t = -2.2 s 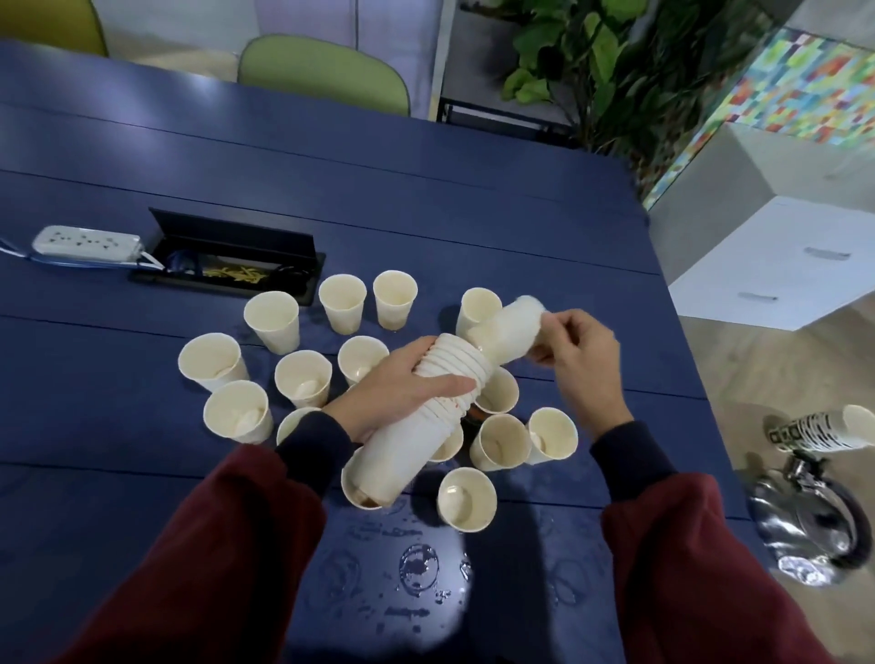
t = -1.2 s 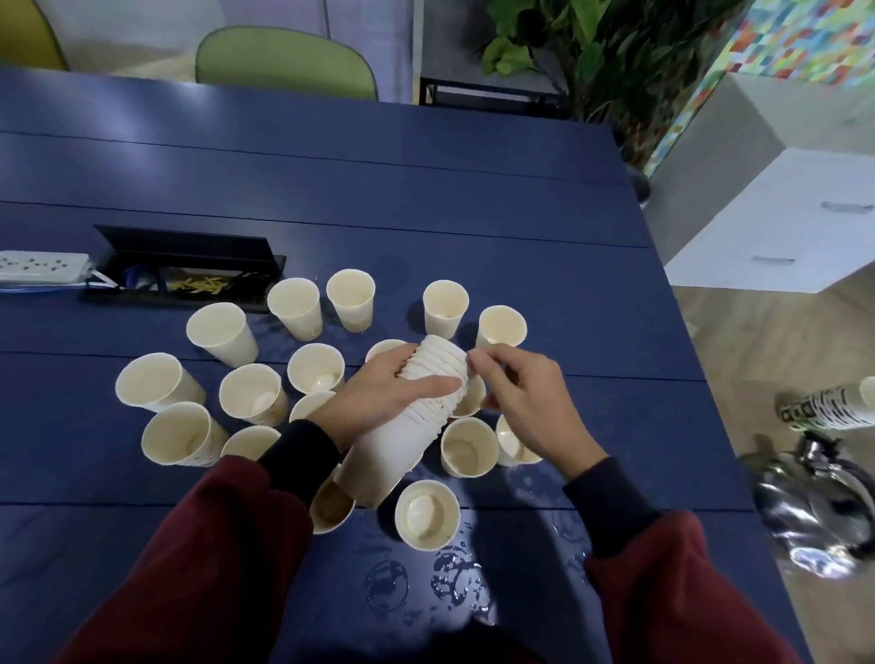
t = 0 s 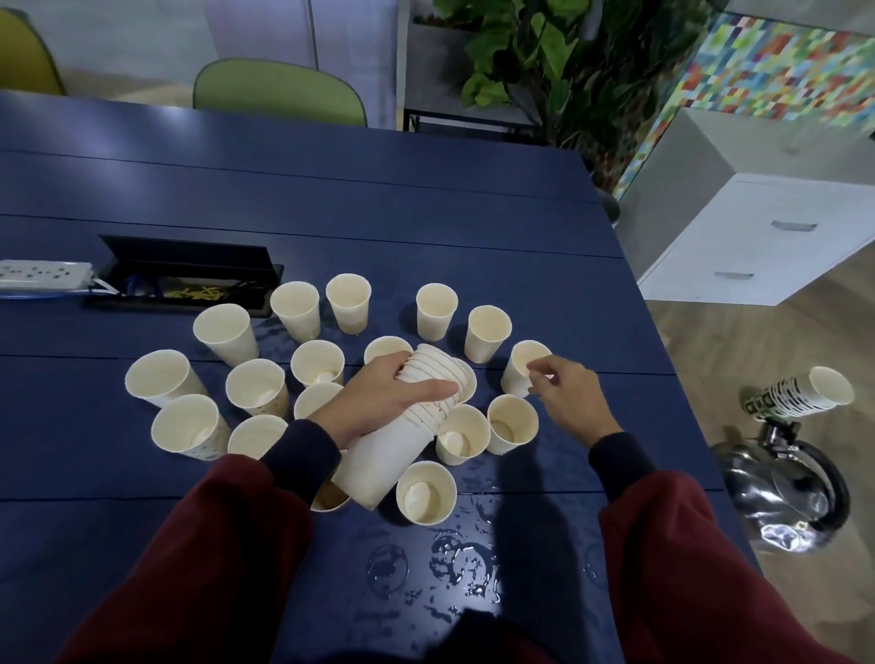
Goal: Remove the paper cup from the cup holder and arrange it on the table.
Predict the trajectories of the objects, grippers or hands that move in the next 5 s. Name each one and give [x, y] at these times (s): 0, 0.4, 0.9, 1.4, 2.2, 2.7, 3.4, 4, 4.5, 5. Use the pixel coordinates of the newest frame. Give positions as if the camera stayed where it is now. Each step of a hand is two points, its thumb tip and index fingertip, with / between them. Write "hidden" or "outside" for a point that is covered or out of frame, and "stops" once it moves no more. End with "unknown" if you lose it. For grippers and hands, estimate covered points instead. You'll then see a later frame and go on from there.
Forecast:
stack of white paper cups: [396, 427] [396, 474] [417, 546] [480, 564] [515, 579] [492, 588] [508, 581] [477, 575] [402, 577] [352, 601]
white paper cup: hidden hidden [542, 448] [577, 430] [573, 408] stops
white paper cup: hidden hidden hidden hidden hidden hidden hidden [515, 466] [499, 484] [507, 489]
left hand: [458, 381]/[445, 368] [468, 435]/[458, 417] [496, 508]/[485, 489] [541, 507]/[521, 485] [578, 533]/[554, 503] [550, 533]/[526, 519] [552, 498]/[542, 505] [532, 551]/[501, 501] [458, 538]/[434, 496] [426, 583]/[418, 535]
right hand: [537, 375]/[528, 373] [468, 408]/[465, 431] [597, 461]/[579, 478] [588, 460]/[583, 445] [567, 507]/[570, 533] [605, 465]/[604, 484] [551, 502]/[542, 520] [571, 458]/[577, 499] [507, 519]/[506, 521] [423, 541]/[415, 553]

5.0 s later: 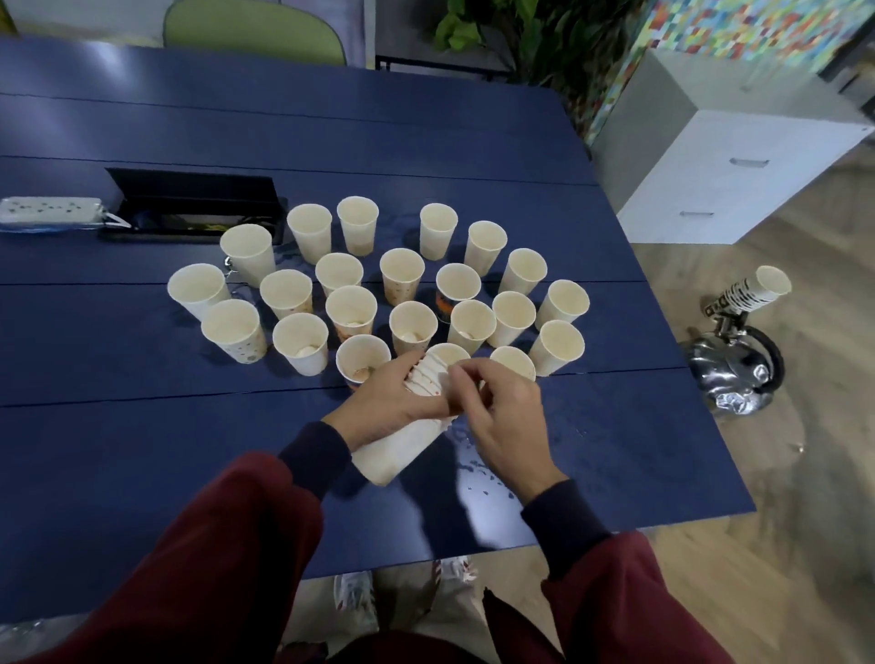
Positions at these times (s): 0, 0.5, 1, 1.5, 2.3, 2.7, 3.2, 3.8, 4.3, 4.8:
stack of white paper cups: [405, 424] [314, 446] [190, 511] [196, 512] [226, 516] [253, 507] [312, 502] [319, 512] [396, 523] [480, 484]
white paper cup: hidden [374, 375] [272, 373] [247, 376] stops
speckled white paper cup: hidden hidden hidden hidden hidden hidden [361, 448] [385, 421] stops
left hand: [462, 405]/[452, 376] [377, 425]/[360, 399] [241, 462]/[214, 452] [246, 462]/[229, 457] [285, 476]/[256, 464] [311, 478]/[299, 457] [367, 490]/[356, 460] [384, 500]/[359, 472] [453, 520]/[433, 508] [531, 488]/[509, 468]
right hand: [460, 368]/[454, 380] [401, 357]/[400, 379] [268, 402]/[263, 395] [226, 440]/[245, 463] [306, 427]/[301, 423] [290, 452]/[313, 478] [376, 431]/[391, 464] [383, 456]/[384, 437] [427, 469]/[438, 500] [516, 446]/[525, 477]

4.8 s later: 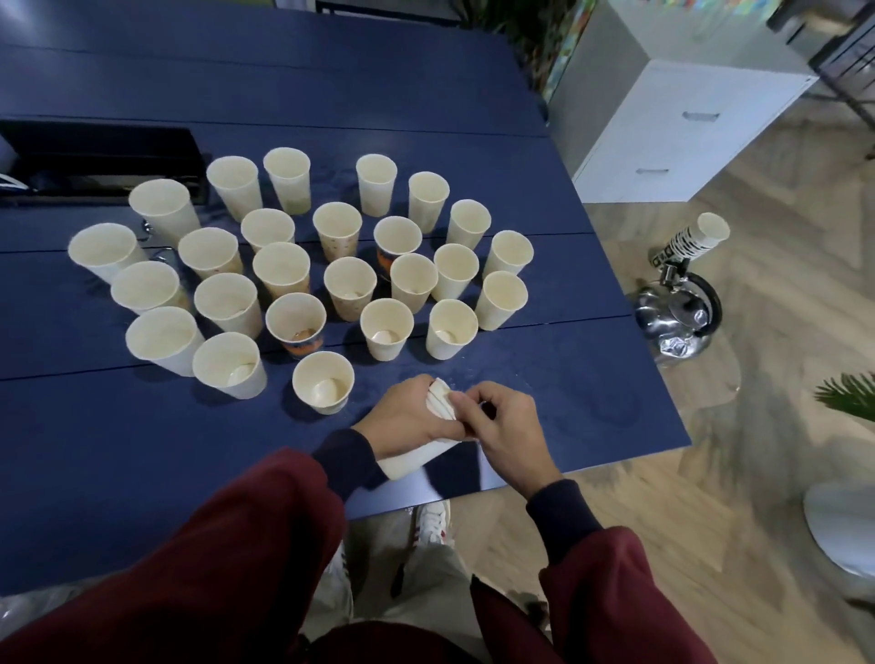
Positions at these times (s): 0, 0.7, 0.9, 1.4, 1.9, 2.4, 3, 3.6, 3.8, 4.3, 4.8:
stack of white paper cups: [418, 433] [431, 422] [429, 425] [414, 428] [413, 425] [420, 388] [417, 389] [393, 390] stops
white paper cup: hidden [530, 342] [511, 346] stops
white paper cup: hidden hidden hidden hidden [451, 392] [468, 395] [469, 384] stops
left hand: [470, 432]/[449, 416] [484, 420]/[450, 383] [475, 422]/[449, 393] [460, 441]/[439, 394] [449, 441]/[434, 388] [430, 412]/[419, 354] [437, 408]/[425, 355] [566, 288]/[557, 281] [609, 286]/[599, 279] [667, 260]/[655, 257] [706, 237]/[706, 230]
right hand: [454, 393]/[464, 422] [538, 361]/[538, 366] [525, 370]/[523, 353] [449, 405]/[455, 430] [481, 379]/[484, 402] [467, 411]/[468, 419] [468, 416]/[468, 401] [613, 315]/[605, 316] [654, 306]/[647, 307] [720, 285]/[715, 279] [743, 249]/[743, 238]

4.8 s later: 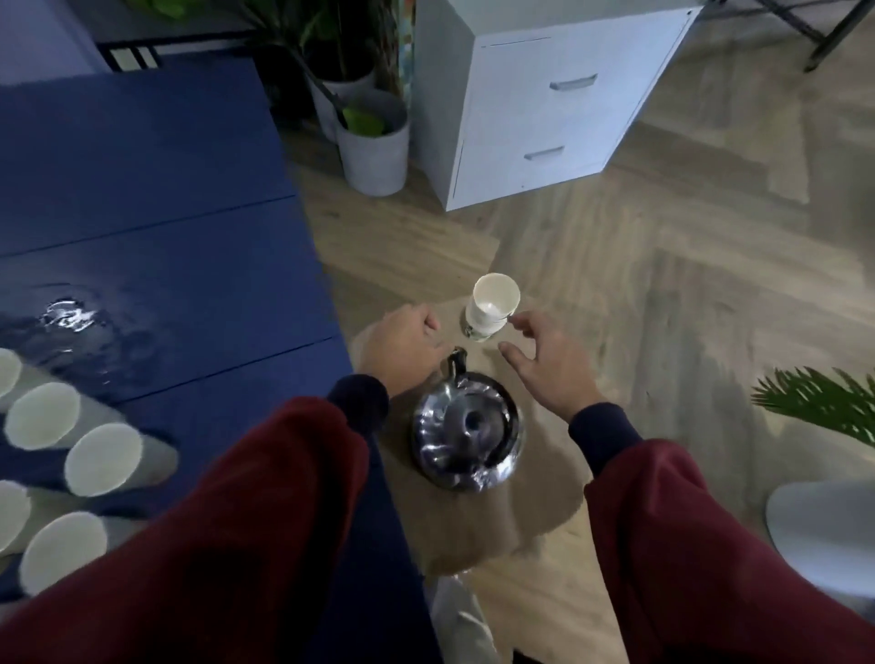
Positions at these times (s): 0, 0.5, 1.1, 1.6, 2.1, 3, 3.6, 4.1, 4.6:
stack of patterned paper cups: [489, 307] [489, 307] [472, 299] [289, 425] [57, 545] outside outside [4, 559] [18, 562]
white paper cup: hidden hidden [508, 277] [316, 363] [92, 453] [138, 353] [126, 358] stops
green and brown patterned paper cup: hidden hidden hidden hidden hidden hidden hidden [99, 458] [178, 403]
left hand: [441, 346]/[437, 337] [484, 339]/[474, 292] [507, 317]/[473, 282] [322, 408]/[294, 359] [54, 537]/[48, 490] outside outside outside/[15, 517] [24, 535]/[11, 529]
right hand: [503, 348]/[510, 324] [508, 279]/[504, 291] [512, 263]/[494, 284] [279, 321]/[295, 369] [9, 462]/[60, 460] [97, 362]/[150, 336] outside [142, 455]/[112, 473] [213, 397]/[207, 400]

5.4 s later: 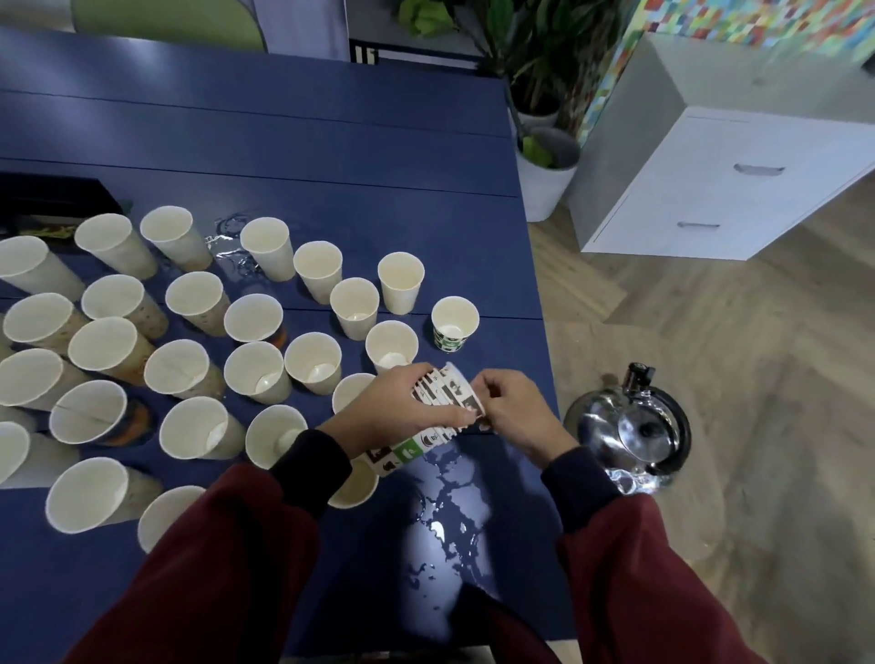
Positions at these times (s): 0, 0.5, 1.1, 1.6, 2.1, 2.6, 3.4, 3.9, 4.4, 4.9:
stack of patterned paper cups: [421, 418] [405, 434] [423, 470] [366, 537] [359, 577] [384, 606] [451, 612] [490, 635] [449, 642] [457, 622]
green and brown patterned paper cup: hidden [457, 373] [439, 368] stops
green and brown patterned paper cup: hidden hidden hidden hidden hidden [467, 475] [423, 431] stops
left hand: [470, 418]/[444, 398] [457, 406]/[421, 401] [475, 442]/[447, 425] [465, 477]/[423, 465] [464, 511]/[436, 463] [471, 544]/[446, 493] [474, 556]/[452, 511] [507, 557]/[479, 504] [487, 546]/[439, 502] [496, 559]/[448, 499]
right hand: [480, 399]/[471, 409] [484, 377]/[484, 384] [468, 430]/[461, 435] [525, 412]/[527, 413] [468, 437]/[468, 463] [500, 469]/[504, 477] [467, 512]/[480, 515] [486, 511]/[499, 514] [525, 451]/[534, 461] [468, 511]/[485, 530]

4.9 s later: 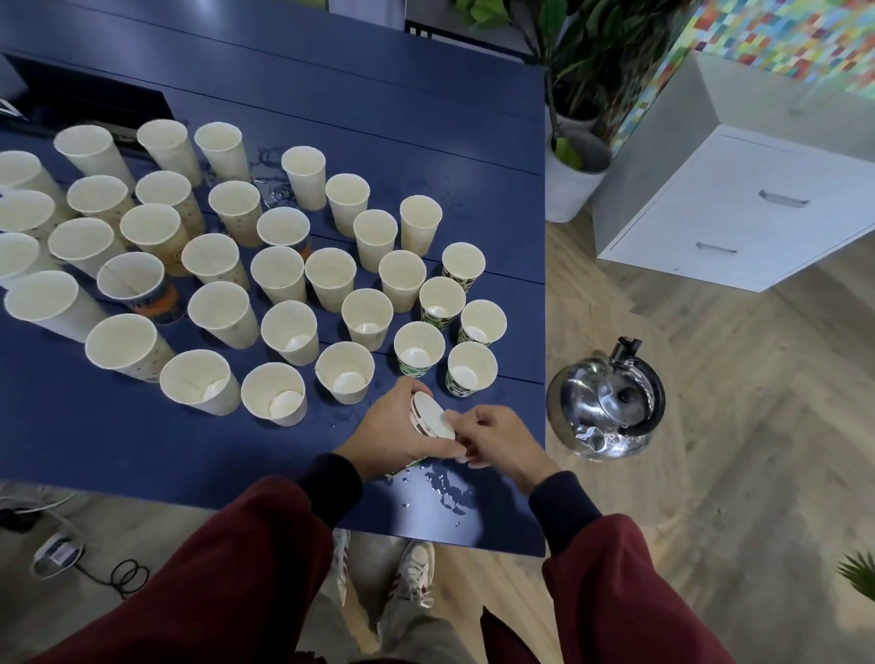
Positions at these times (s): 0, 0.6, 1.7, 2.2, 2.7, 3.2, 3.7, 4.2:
stack of patterned paper cups: [422, 427] [408, 436] [446, 436] [410, 446] [354, 428] [326, 439] stops
green and brown patterned paper cup: hidden [453, 422] [502, 407] [502, 407] [502, 407] [502, 407] [502, 407] hidden
green and brown patterned paper cup: hidden hidden hidden [431, 412] [419, 415] [409, 411] stops
left hand: [464, 451]/[430, 400] [456, 464]/[428, 411] [473, 460]/[451, 390] [433, 468]/[415, 405] [377, 444]/[341, 393] [376, 440]/[349, 392] [443, 400]/[438, 372] [620, 385]/[602, 372]
right hand: [446, 415]/[459, 434] [478, 418]/[486, 424] [463, 424]/[471, 430] [457, 415]/[468, 431] [438, 419]/[439, 408] [425, 424]/[443, 410] [511, 423]/[505, 432] [651, 415]/[646, 416]

